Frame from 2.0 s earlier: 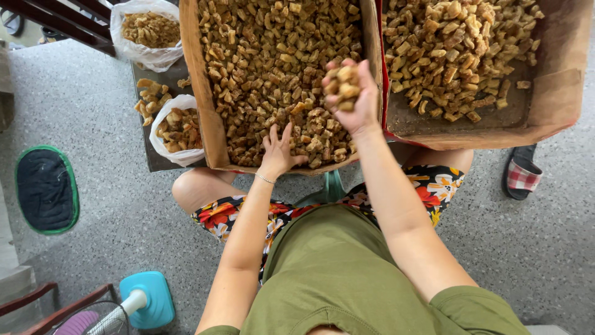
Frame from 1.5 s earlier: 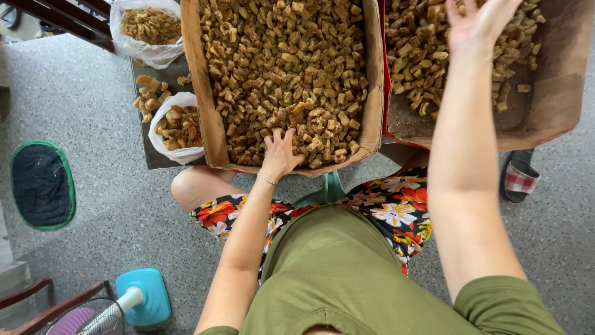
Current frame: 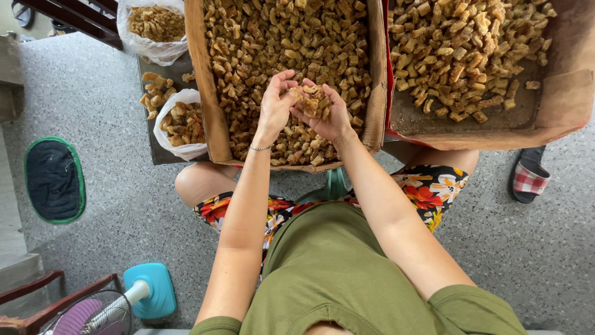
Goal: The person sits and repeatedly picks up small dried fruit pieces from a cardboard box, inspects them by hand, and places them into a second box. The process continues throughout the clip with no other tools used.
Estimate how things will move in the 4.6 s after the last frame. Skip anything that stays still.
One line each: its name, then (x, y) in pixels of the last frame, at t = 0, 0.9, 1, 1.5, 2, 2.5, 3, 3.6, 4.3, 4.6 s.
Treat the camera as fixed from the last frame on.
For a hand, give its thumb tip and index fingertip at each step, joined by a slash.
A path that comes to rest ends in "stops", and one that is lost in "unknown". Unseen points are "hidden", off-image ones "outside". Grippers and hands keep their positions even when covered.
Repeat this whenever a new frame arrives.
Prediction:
handful of dried fruit pieces: (313, 100) (336, 94) (338, 96) (315, 103) (319, 101) (324, 100) (326, 98) (315, 103) stops
left hand: (292, 92)/(292, 73) (306, 115)/(302, 97) (303, 112)/(298, 101) (291, 103)/(299, 95) (300, 101)/(295, 85) (287, 104)/(289, 92) (295, 130)/(297, 121) (303, 97)/(311, 80) (292, 97)/(294, 91) (288, 113)/(294, 94)
right hand: (325, 86)/(305, 79) (353, 83)/(339, 70) (354, 84)/(341, 74) (327, 84)/(307, 84) (336, 83)/(315, 83) (336, 81)/(322, 81) (343, 78)/(325, 75) (329, 82)/(306, 80) (328, 84)/(307, 79) (331, 82)/(312, 79)

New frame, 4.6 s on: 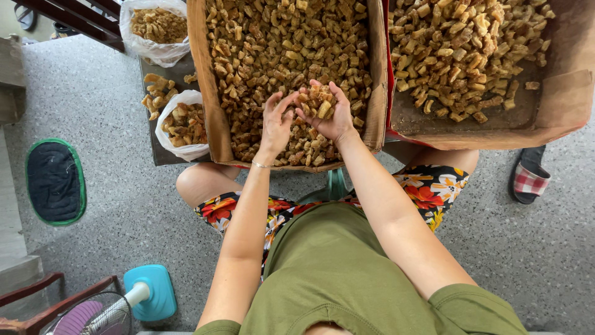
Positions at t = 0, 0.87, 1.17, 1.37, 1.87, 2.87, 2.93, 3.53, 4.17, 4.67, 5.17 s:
handful of dried fruit pieces: hidden hidden hidden hidden (282, 116) (304, 103) (306, 103) (307, 105) (309, 112) (305, 113) (314, 110)
left hand: (290, 114)/(295, 96) (302, 136)/(299, 114) (342, 139)/(339, 107) (329, 132)/(330, 110) (292, 120)/(287, 104) (297, 102)/(296, 85) (299, 104)/(301, 86) (302, 115)/(300, 99) (305, 112)/(301, 99) (308, 111)/(298, 106) (321, 111)/(319, 105)

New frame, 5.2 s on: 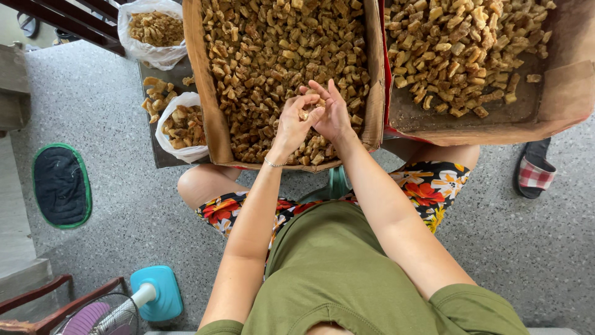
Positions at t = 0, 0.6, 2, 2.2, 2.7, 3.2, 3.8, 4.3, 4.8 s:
handful of dried fruit pieces: (311, 108) (314, 102) (338, 94) (352, 91) (346, 92) (338, 92) (314, 101) (322, 100) (314, 100)
left hand: (318, 108)/(315, 102) (303, 113)/(307, 91) (300, 95)/(303, 78) (307, 112)/(307, 92) (304, 120)/(302, 98) (293, 119)/(293, 108) (302, 91)/(301, 79) (292, 85)/(294, 82) (291, 101)/(293, 84)
right hand: (334, 80)/(312, 81) (342, 79)/(309, 80) (352, 79)/(338, 72) (365, 80)/(355, 73) (361, 78)/(349, 73) (353, 79)/(341, 71) (337, 76)/(309, 80) (336, 73)/(313, 75) (339, 76)/(307, 78)

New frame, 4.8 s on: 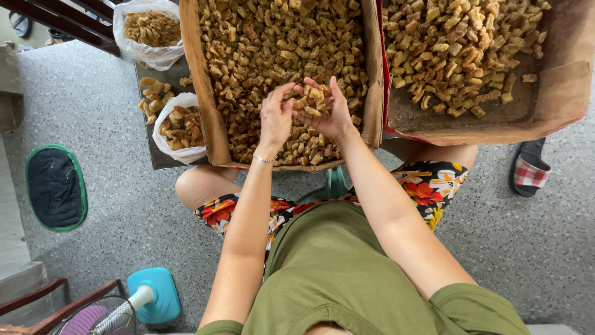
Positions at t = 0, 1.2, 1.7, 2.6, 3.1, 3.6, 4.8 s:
handful of dried fruit pieces: hidden hidden hidden (310, 106) (309, 105) (313, 106) (332, 95)
left hand: (289, 102)/(291, 85) (296, 117)/(293, 102) (327, 116)/(322, 93) (294, 100)/(296, 85) (288, 98)/(285, 74) (295, 93)/(301, 87) (288, 120)/(279, 108)
right hand: (337, 77)/(306, 79) outside (363, 71)/(361, 71) (325, 81)/(301, 87) (324, 85)/(302, 89) (332, 81)/(305, 89) (344, 75)/(331, 74)

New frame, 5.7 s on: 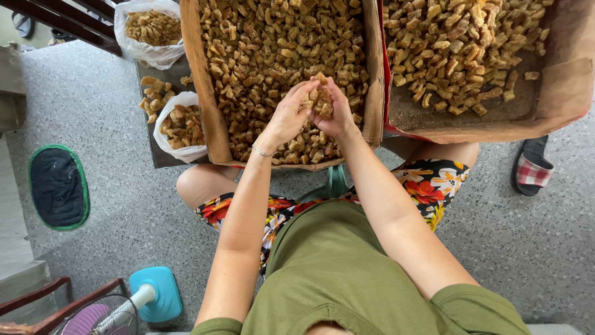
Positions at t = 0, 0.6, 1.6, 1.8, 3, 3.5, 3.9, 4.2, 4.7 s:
left hand: (308, 109)/(320, 81) (316, 98)/(318, 67) (302, 90)/(292, 64) (279, 101)/(272, 85) (334, 137)/(329, 116) (326, 147)/(315, 125) (304, 119)/(299, 111) (289, 109)/(296, 105) (287, 96)/(302, 91)
right hand: (332, 78)/(314, 79) (322, 86)/(314, 88) (328, 80)/(310, 83) (332, 78)/(314, 81) (337, 57)/(342, 36) (336, 103)/(334, 92) (314, 98)/(311, 91) (330, 75)/(318, 81) (334, 77)/(314, 75)

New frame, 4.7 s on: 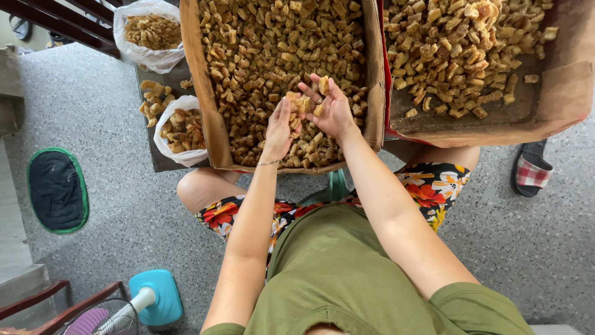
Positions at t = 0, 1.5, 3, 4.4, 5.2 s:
handful of dried fruit pieces: (306, 102) (308, 111) (318, 102) stops
left hand: (287, 100)/(301, 95) (294, 101)/(298, 104) (316, 104)/(313, 86) (303, 79)/(309, 77) (288, 114)/(286, 107)
right hand: (333, 81)/(313, 78) (310, 94)/(301, 96) (334, 79)/(311, 81) (331, 81)/(309, 85) (345, 78)/(316, 83)

